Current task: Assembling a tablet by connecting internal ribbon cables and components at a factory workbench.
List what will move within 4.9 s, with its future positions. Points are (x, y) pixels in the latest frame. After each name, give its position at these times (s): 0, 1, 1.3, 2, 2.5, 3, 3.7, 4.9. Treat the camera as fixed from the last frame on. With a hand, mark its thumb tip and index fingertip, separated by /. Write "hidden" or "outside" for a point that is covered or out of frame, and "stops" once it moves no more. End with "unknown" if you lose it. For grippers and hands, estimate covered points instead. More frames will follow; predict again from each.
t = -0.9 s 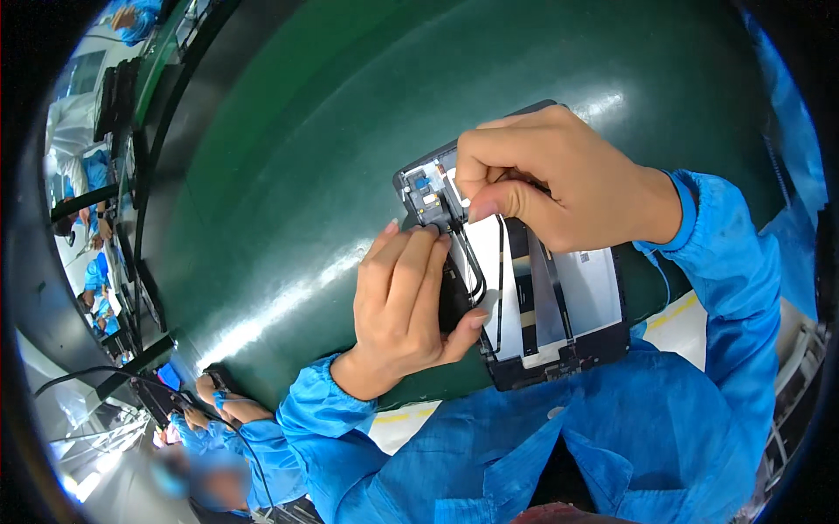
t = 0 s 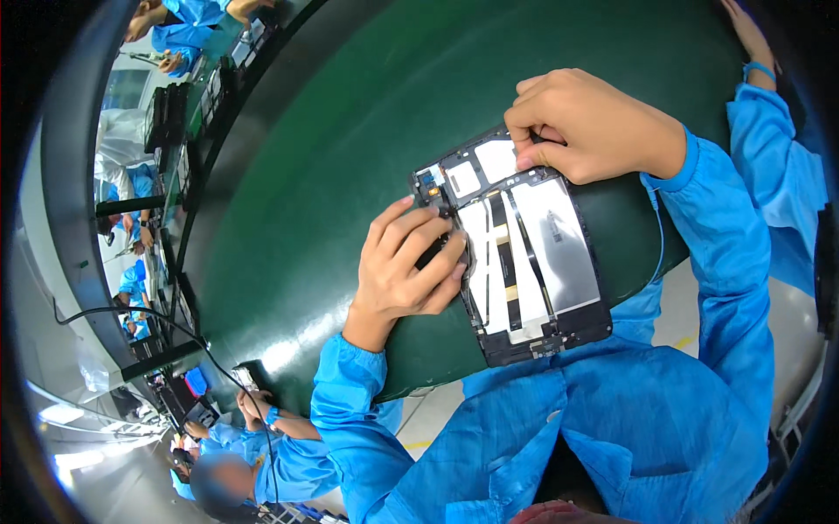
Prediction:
left hand: (452, 263)/(462, 237) (484, 292)/(488, 264) (497, 302)/(517, 274) (532, 262)/(540, 231) (530, 251)/(536, 203) (543, 248)/(524, 181) (537, 244)/(531, 189) (558, 230)/(535, 181)
right hand: (525, 162)/(538, 147) (546, 188)/(565, 166) (554, 187)/(566, 168) (566, 195)/(581, 174) (580, 221)/(586, 193) (575, 197)/(589, 177) (575, 181)/(582, 168) (565, 174)/(582, 152)

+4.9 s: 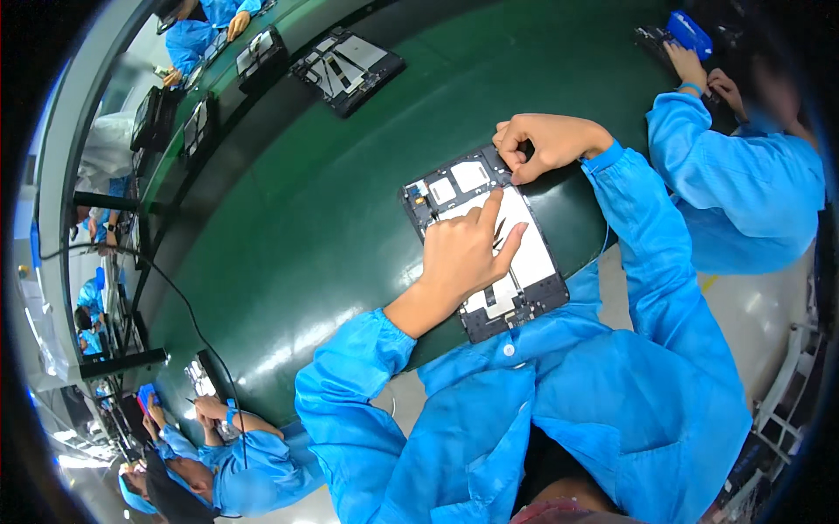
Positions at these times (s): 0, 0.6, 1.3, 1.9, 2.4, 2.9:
left hand: (516, 231)/(497, 194) (508, 225)/(497, 192) (506, 219)/(494, 187) (499, 213)/(490, 189) (500, 222)/(488, 186) (496, 223)/(497, 191)
right hand: (521, 188)/(534, 170) (481, 174)/(498, 173) (470, 158)/(483, 161) (467, 165)/(474, 164) (477, 159)/(476, 156) (475, 163)/(479, 158)

